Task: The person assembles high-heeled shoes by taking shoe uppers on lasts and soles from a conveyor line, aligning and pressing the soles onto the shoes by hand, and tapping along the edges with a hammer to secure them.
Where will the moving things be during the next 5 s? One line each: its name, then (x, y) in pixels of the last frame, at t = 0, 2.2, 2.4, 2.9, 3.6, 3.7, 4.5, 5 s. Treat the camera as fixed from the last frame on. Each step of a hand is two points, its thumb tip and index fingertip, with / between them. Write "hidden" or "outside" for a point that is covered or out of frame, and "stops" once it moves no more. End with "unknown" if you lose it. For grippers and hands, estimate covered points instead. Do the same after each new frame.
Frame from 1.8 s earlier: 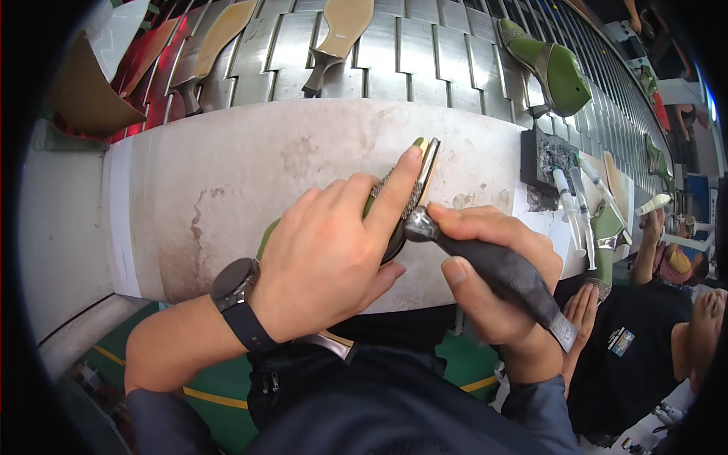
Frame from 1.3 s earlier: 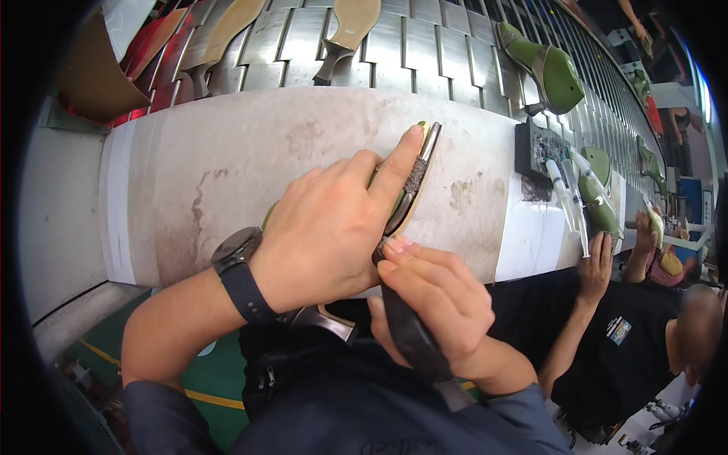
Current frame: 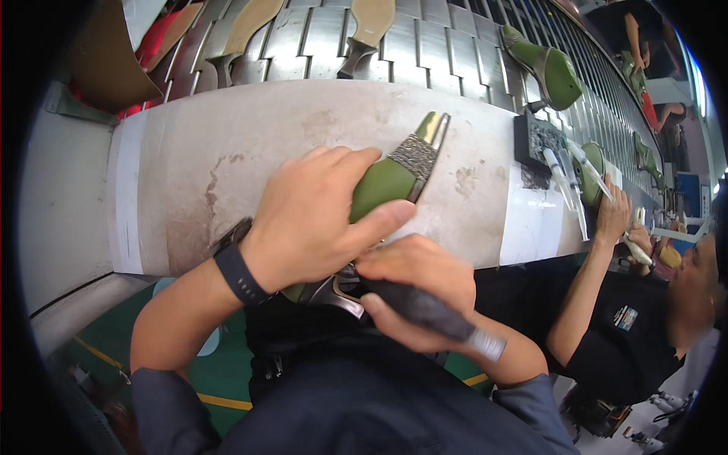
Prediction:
dark metal shoemaker's hammer: (423, 309) (427, 290) (435, 289) (422, 365) (419, 379) (422, 357) (401, 174) (376, 129)
high-heeled shoe on green last: (375, 199) (288, 215) (288, 215) (286, 214) (289, 216) (287, 212) (294, 216) (292, 216)
left hand: (391, 208)/(376, 147) (356, 290)/(312, 271) (352, 291)/(312, 273) (327, 286)/(318, 272) (342, 289)/(310, 270) (326, 291)/(317, 272) (336, 301)/(325, 288) (336, 306)/(325, 291)
right hand: (374, 290)/(369, 257) (398, 296)/(383, 265) (392, 297)/(374, 262) (375, 346)/(353, 330) (375, 373)/(363, 350) (377, 355)/(368, 324) (352, 213)/(333, 189) (328, 161)/(319, 149)

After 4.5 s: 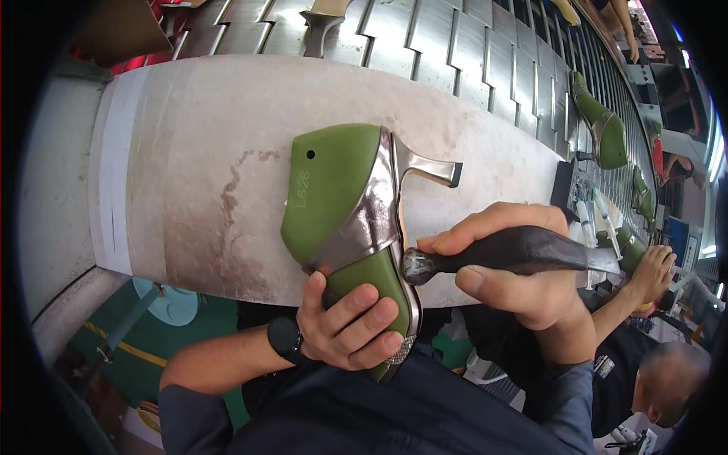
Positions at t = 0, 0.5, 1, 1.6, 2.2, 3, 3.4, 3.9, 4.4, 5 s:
dark metal shoemaker's hammer: (514, 250) (501, 194) (502, 204) (483, 222) (460, 229) stops
high-heeled shoe on green last: (355, 233) (350, 230) (351, 231) (266, 224) (490, 83) (521, 43) stops
tan sole with metallic heel: (325, 16) (325, 16) (325, 16) (325, 16) (325, 16) outside (415, 17) (420, 9) (421, 11) (458, 111)
shoe upper on green last: hidden hidden hidden outside outside outside outside outside outside (144, 192)
left hand: (389, 328)/(400, 329) (388, 333)/(397, 330) (388, 336)/(395, 330) (225, 357)/(184, 251) (252, 217)/(241, 198) (253, 223)/(248, 226) (297, 127)/(291, 113) outside outside (174, 228)/(125, 190)
right hand: (462, 277)/(444, 245) (450, 217)/(432, 190) (449, 246)/(428, 220) (469, 259)/(478, 216) (544, 118)/(500, 90) (339, 25)/(347, 26) (406, 64)/(403, 55) (402, 66)/(398, 67) (413, 51)/(408, 30) (474, 126)/(483, 106)

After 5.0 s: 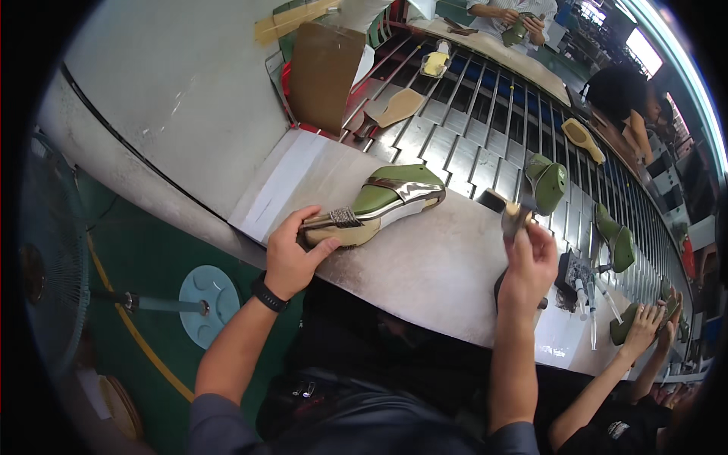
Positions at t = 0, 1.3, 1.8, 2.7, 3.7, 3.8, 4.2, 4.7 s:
tan sole with metallic heel: (514, 221) (470, 214) (472, 224) (454, 356) (451, 361) (452, 362) (452, 378) (473, 368)
shoe upper on green last: (381, 202) (383, 203) (357, 200) (496, 297) (472, 317) (477, 320) (479, 333) (508, 322)
left hand: (340, 242)/(318, 201) (332, 236)/(313, 211) (334, 166)/(323, 148) (482, 272)/(495, 223) (459, 406)/(498, 295) (461, 405)/(500, 297) (477, 371)/(503, 297) (481, 298)/(533, 298)
right hand: (521, 230)/(526, 222) (480, 223)/(467, 254) (470, 276)/(480, 267) (439, 379)/(424, 371) (442, 378)/(416, 362) (443, 379)/(416, 363) (436, 382)/(412, 370) (461, 376)/(429, 365)

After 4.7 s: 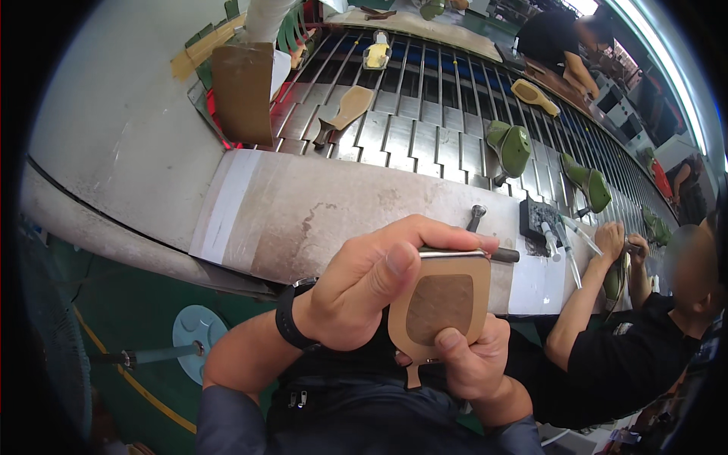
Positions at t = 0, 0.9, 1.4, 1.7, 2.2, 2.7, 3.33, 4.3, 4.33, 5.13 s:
tan sole with metallic heel: (438, 309) (465, 260) (407, 351) (381, 359) (324, 349) (310, 337) (295, 332) (445, 301) (461, 291) (346, 311)
shoe upper on green last: (432, 254) (418, 263) (384, 313) (377, 310) (351, 305) (345, 296) (336, 296) (407, 284) (412, 280) (328, 281)
left hand: (400, 238)/(472, 240) (453, 245)/(464, 162) (365, 355)/(391, 286) (355, 341)/(356, 305) (309, 284)/(284, 277) (254, 267)/(257, 265) (332, 325)/(268, 275) (293, 191)/(343, 190) (290, 194)/(339, 198) (306, 204)/(356, 220)
right hand: (438, 324)/(410, 323) (483, 264)/(446, 266) (409, 364)/(415, 360) (380, 377)/(398, 372) (340, 376)/(355, 360) (350, 343)/(369, 335) (345, 344)/(364, 339) (483, 290)/(475, 247) (522, 258)/(500, 237) (358, 293)/(352, 258)

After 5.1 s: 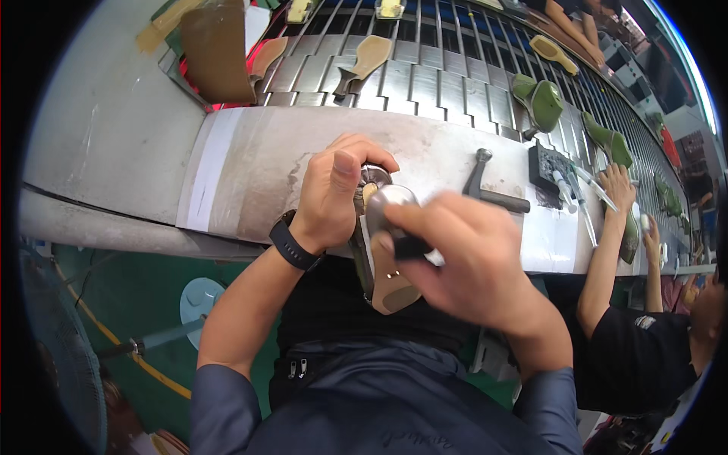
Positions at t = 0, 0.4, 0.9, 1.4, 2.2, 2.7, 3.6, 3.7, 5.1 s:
tan sole with metallic heel: (389, 264) (377, 248) (366, 246) (362, 242) (395, 213) (393, 212) (380, 202) (378, 202) (350, 235)
shoe upper on green last: (366, 233) (351, 227) (344, 225) (340, 220) (365, 211) (363, 212) (351, 210) (349, 211) (341, 204)
left hand: (344, 150)/(390, 168) (312, 148)/(386, 173) (312, 152)/(382, 174) (364, 187)/(380, 166) (383, 96)/(395, 132) (381, 96)/(387, 130) (371, 95)/(380, 130) (370, 95)/(380, 130) (331, 270)/(316, 209)
right hand: (401, 244)/(398, 207) (385, 226)/(386, 199) (375, 224)/(373, 195) (376, 215)/(372, 186) (383, 160)/(398, 179) (368, 165)/(398, 176) (373, 198)/(378, 170) (369, 203)/(373, 175) (366, 237)/(373, 167)

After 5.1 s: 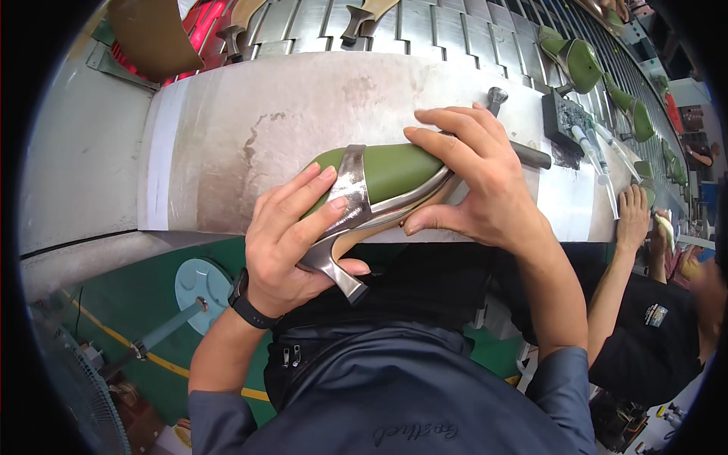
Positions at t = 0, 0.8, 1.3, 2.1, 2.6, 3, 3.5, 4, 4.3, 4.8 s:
dark metal shoemaker's hammer: (506, 136) (506, 136) (506, 136) (506, 136) (506, 136) (506, 136) (484, 147) (501, 185) (505, 150) (509, 143)
tan sole with metallic heel: (392, 222) (379, 214) (365, 224) (375, 224) (362, 231) (357, 238) (411, 169) (421, 152) (424, 147) (428, 109)
shoe upper on green last: (375, 182) (367, 177) (357, 181) (362, 182) (363, 183) (355, 190) (382, 145) (399, 143) (400, 145) (405, 143)
left hand: (369, 266)/(345, 195) (372, 255)/(345, 190) (371, 258)/(344, 199) (356, 235)/(345, 228) (339, 243)/(345, 200) (349, 229)/(347, 166) (394, 178)/(371, 100) (420, 159)/(413, 54) (409, 175)/(419, 68) (411, 174)/(421, 66)
right hand: (409, 220)/(415, 131) (384, 226)/(378, 139) (382, 230)/(378, 146) (385, 230)/(381, 150) (387, 229)/(376, 156) (381, 215)/(367, 141) (504, 146)/(495, 116) (472, 161)/(470, 139) (483, 123)/(466, 117) (471, 140)/(458, 114)

